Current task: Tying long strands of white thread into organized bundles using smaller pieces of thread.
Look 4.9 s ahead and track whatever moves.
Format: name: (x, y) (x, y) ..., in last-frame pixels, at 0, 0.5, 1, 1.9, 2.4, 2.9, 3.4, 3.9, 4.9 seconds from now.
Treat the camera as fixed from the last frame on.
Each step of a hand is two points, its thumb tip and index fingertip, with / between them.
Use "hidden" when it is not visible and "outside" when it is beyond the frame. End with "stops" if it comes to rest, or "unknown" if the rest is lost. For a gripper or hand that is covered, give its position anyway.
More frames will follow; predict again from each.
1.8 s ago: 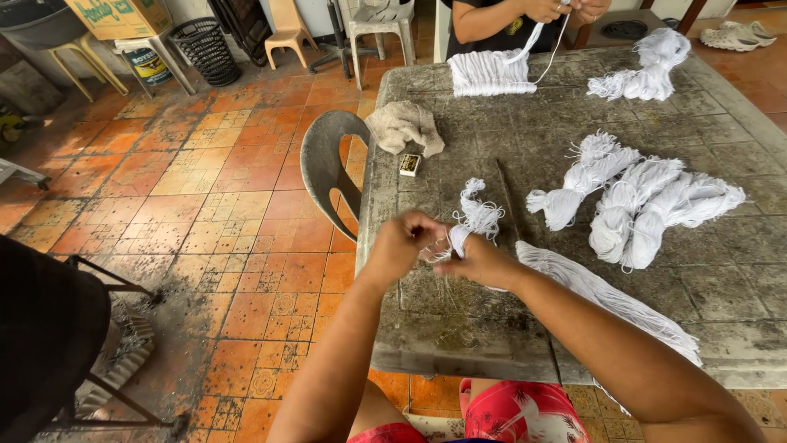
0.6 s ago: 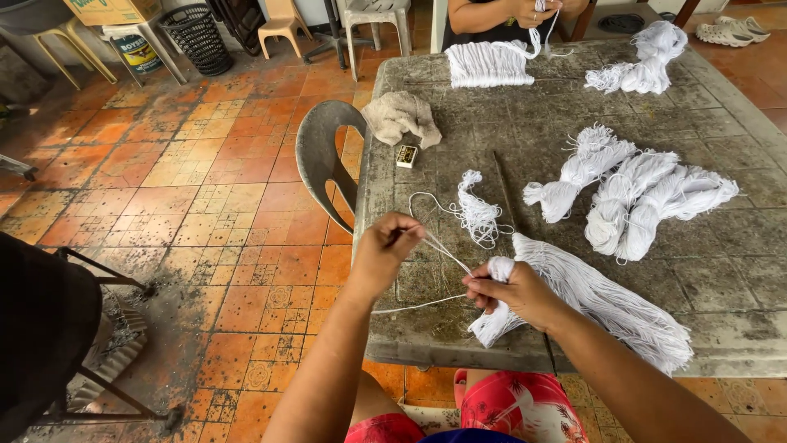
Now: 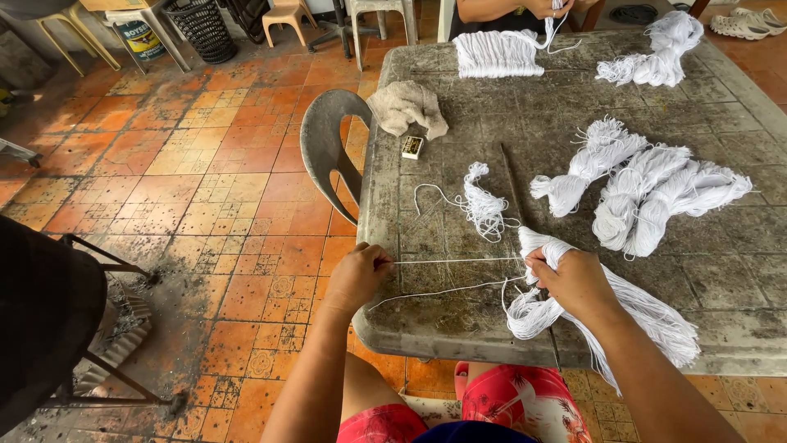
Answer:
long white thread bundle: (566, 265) (566, 264) (567, 273) (580, 270) (572, 292) (576, 292) (573, 291) (576, 291) (581, 291)
short white thread piece: (455, 261) (460, 270) (453, 288) (453, 290) (447, 305) (474, 295) (467, 283) (470, 292) (472, 290)
left hand: (390, 270)/(387, 266) (408, 266)/(403, 266) (375, 298)/(372, 299) (381, 310)/(368, 286) (438, 269)/(452, 265) (472, 298)/(471, 296) (462, 285)/(461, 280) (467, 297)/(465, 297) (480, 296)/(482, 294)
right hand: (533, 263)/(530, 261) (535, 268)/(532, 265) (533, 281)/(529, 278) (557, 276)/(545, 269) (479, 310)/(481, 307) (481, 299)/(481, 290) (473, 295)/(468, 294) (475, 291)/(476, 285) (467, 358)/(468, 350)

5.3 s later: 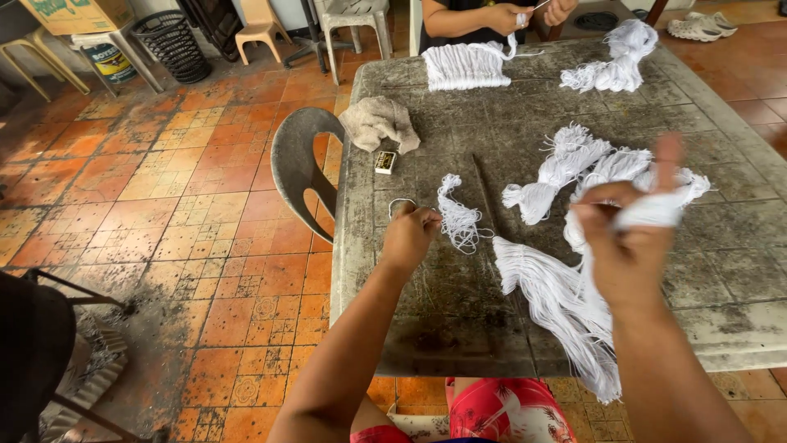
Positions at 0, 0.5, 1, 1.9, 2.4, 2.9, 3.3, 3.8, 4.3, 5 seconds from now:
long white thread bundle: (572, 289) (538, 297) (550, 298) (543, 280) (543, 275) (551, 290) (551, 295) (542, 297) stops
short white thread piece: (406, 202) (429, 221) (363, 234) (436, 274) (442, 276) (444, 281) (441, 265) (413, 337) (435, 318) (435, 313)
left hand: (437, 227)/(438, 223) (387, 197)/(397, 183) (274, 219)/(285, 220) (363, 264)/(365, 254) (408, 289)/(401, 296) (398, 253)/(394, 257) (382, 267)/(379, 260) (425, 311)/(439, 305) (441, 321)/(437, 321) (430, 315)/(428, 314)
right hand: (574, 205)/(658, 138) (458, 246)/(451, 236) (459, 250)/(454, 223) (545, 279)/(531, 277) (548, 288)/(537, 283) (498, 306)/(488, 298) (569, 274)/(569, 273) (441, 327)/(436, 321) (452, 322)/(447, 318) (447, 323)/(444, 324)

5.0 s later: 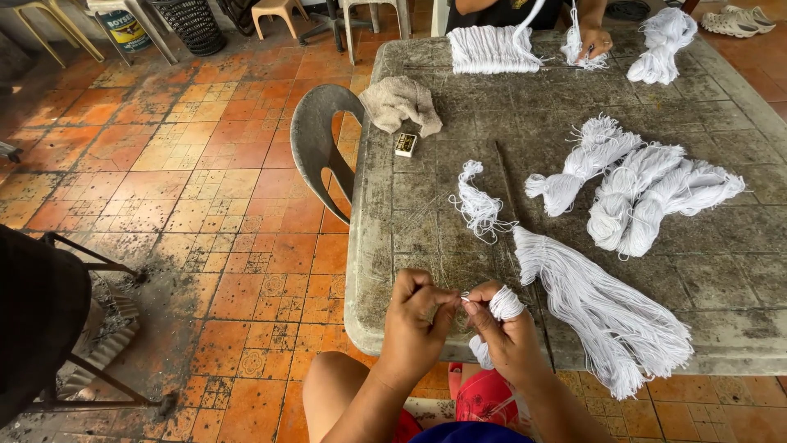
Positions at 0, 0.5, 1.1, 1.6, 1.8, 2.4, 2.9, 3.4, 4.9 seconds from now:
long white thread bundle: (568, 289) (570, 288) (574, 288) (611, 295) (594, 289) (563, 289) (575, 285) (562, 266) (571, 270)
short white thread piece: hidden hidden hidden hidden hidden (299, 232) (369, 273) (462, 272) (448, 268)
left hand: (454, 299)/(452, 298) (467, 304)/(465, 306) (480, 301)/(480, 296) (516, 222)/(513, 213) (541, 232)/(536, 227) (58, 246)/(71, 243) (481, 259)/(485, 263) (385, 263)/(384, 262) (384, 253)/(382, 251)
right hand: (471, 309)/(467, 310) (478, 301)/(474, 297) (462, 364)/(470, 361) (682, 244)/(753, 195) (558, 248)/(603, 179) (518, 225)/(514, 218) (459, 290)/(447, 255) (533, 271)/(531, 267) (510, 287)/(506, 285)

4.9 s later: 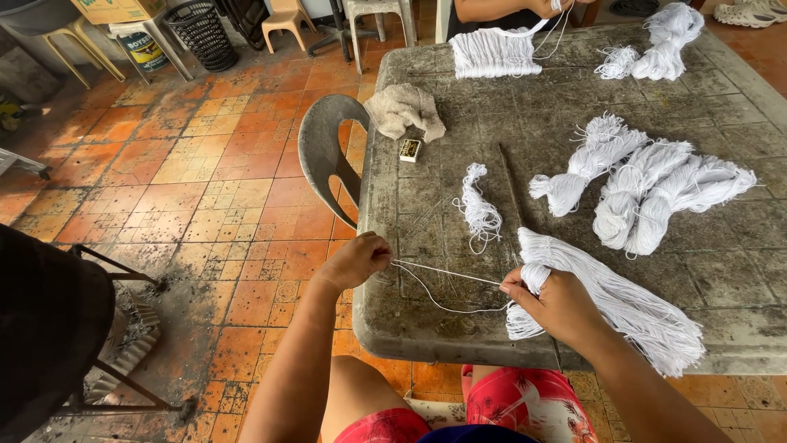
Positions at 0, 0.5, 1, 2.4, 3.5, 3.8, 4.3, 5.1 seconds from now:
long white thread bundle: (572, 273) (576, 278) (580, 274) (575, 291) (578, 292) (579, 291) (581, 311) (574, 301)
short white thread piece: (450, 273) (444, 275) (457, 260) (469, 272) (459, 285) (496, 255) hidden hidden
left hand: (387, 260)/(385, 258) (391, 261)/(383, 260) (390, 263)/(381, 233) (461, 270)/(461, 272) (474, 283)/(476, 280) (472, 260)/(473, 259) (472, 240)/(466, 243) (305, 218)/(316, 219)
right hand: (511, 292)/(507, 289) (499, 291)/(496, 290) (559, 263)/(554, 265) (477, 284)/(475, 281) (500, 290)/(473, 292) (648, 249)/(653, 251) (505, 245)/(498, 257) (482, 219)/(476, 206)

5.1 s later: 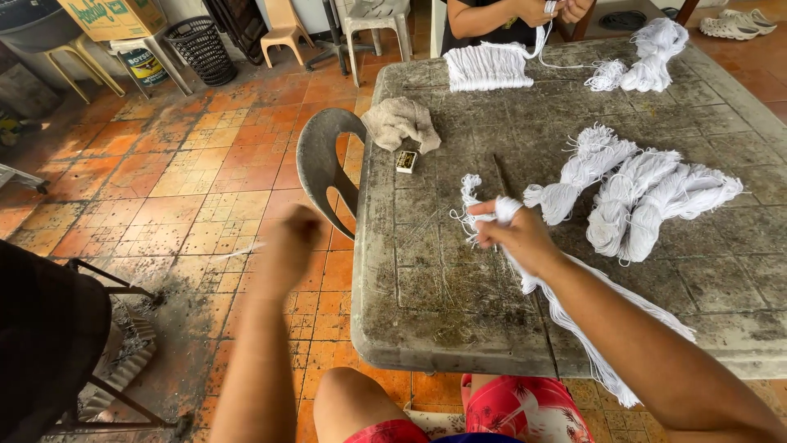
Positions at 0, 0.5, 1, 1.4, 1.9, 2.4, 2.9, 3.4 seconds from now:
long white thread bundle: (572, 308) (576, 287) (571, 275) (571, 275) (569, 275) (583, 291) (567, 296) (566, 296)
short white thread piece: (243, 251) (449, 270) (462, 282) (463, 281) (466, 274) (443, 279) (458, 289) (454, 299)
left hand: (305, 229)/(316, 230) (432, 257)/(438, 259) (392, 262)/(394, 259) (408, 272)/(405, 272) (411, 239)/(404, 243) (385, 248)/(381, 264) (458, 295)/(457, 293) (456, 306)/(456, 305)
right hand: (480, 228)/(473, 215) (480, 278)/(474, 280) (540, 288)/(533, 290) (537, 285)/(531, 284) (534, 284)/(535, 294) (502, 278)/(508, 264) (468, 295)/(466, 283) (452, 307)/(441, 297)

